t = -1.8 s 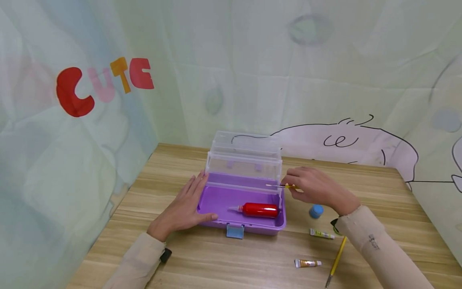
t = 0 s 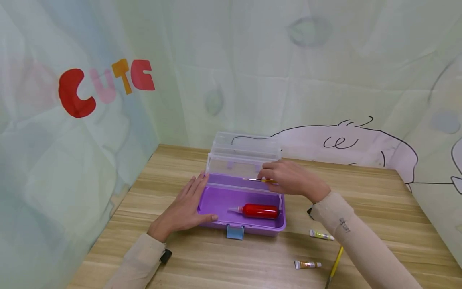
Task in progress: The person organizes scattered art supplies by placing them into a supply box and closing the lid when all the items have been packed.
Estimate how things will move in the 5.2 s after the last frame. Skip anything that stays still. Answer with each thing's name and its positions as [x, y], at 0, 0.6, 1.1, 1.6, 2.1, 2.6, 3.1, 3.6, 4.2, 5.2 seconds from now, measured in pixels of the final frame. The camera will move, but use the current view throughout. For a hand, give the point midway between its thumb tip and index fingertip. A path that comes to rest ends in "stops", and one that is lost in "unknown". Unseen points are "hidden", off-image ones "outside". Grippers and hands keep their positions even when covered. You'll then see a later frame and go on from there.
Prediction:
yellow-handled paintbrush: [272, 181] [265, 180] [258, 180] [253, 179] [250, 179] [245, 181] [242, 183] [238, 183] [237, 185] [243, 183]
right hand: [255, 182] [246, 181] [240, 181] [236, 180] [232, 180] [229, 180] [226, 182] [220, 183] [222, 183] [234, 183]

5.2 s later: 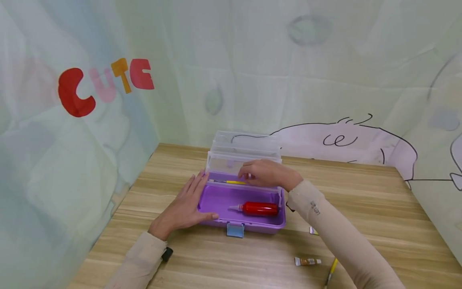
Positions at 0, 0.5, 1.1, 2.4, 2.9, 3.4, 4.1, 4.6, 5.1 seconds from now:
right hand: [234, 181] [243, 181] [257, 179] [307, 200] [318, 216] [323, 238] [321, 260] [321, 265] [319, 268]

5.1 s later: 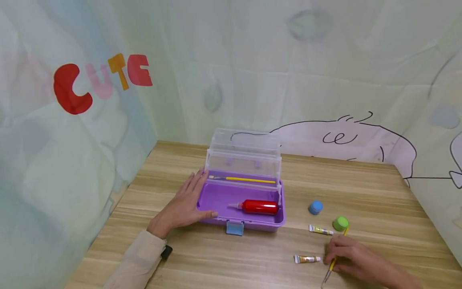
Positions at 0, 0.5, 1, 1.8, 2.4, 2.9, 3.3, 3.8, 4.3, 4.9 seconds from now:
yellow-handled paintbrush: [335, 258] [334, 258] [334, 259] [338, 258] [352, 240] [352, 217] [343, 205] [332, 194] [322, 183] [309, 175]
right hand: [318, 266] [319, 267] [317, 270] [317, 264] [324, 243] [323, 221] [317, 210] [306, 199] [294, 186] [282, 179]

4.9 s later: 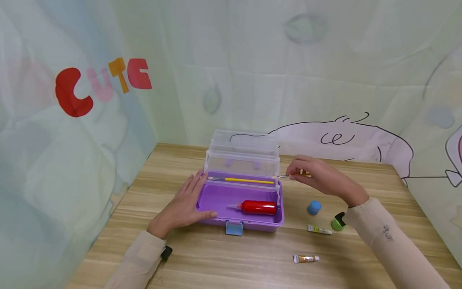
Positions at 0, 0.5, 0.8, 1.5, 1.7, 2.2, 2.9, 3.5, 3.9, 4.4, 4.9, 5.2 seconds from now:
yellow-handled paintbrush: [306, 175] [295, 170] [284, 167] [261, 164] [256, 162] [246, 163] [241, 166] [240, 168] [239, 171] [238, 175] stops
right hand: [280, 179] [269, 173] [260, 171] [238, 167] [233, 166] [223, 165] [219, 167] [219, 168] [219, 171] [218, 175] stops

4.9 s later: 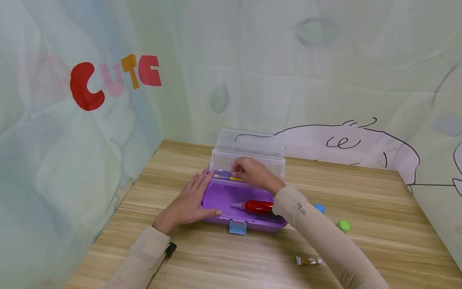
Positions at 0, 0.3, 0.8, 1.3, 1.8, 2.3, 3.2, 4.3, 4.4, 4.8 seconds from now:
right hand: [225, 174] [226, 174] [225, 175] [227, 175] [233, 172] [243, 169] [273, 174] [306, 201] [306, 205] [300, 222]

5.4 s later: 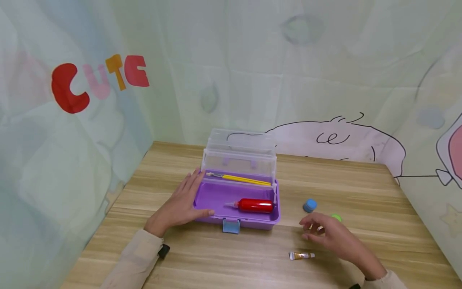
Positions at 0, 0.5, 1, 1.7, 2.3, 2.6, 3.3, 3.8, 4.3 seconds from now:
brown paint tube: [302, 255] [302, 255] [300, 256] [300, 247] [301, 247] [302, 248] [301, 247] [301, 246] [302, 231]
right hand: [291, 229] [288, 238] [286, 248] [285, 242] [287, 250] [286, 249] [286, 247] [286, 243] [288, 230]

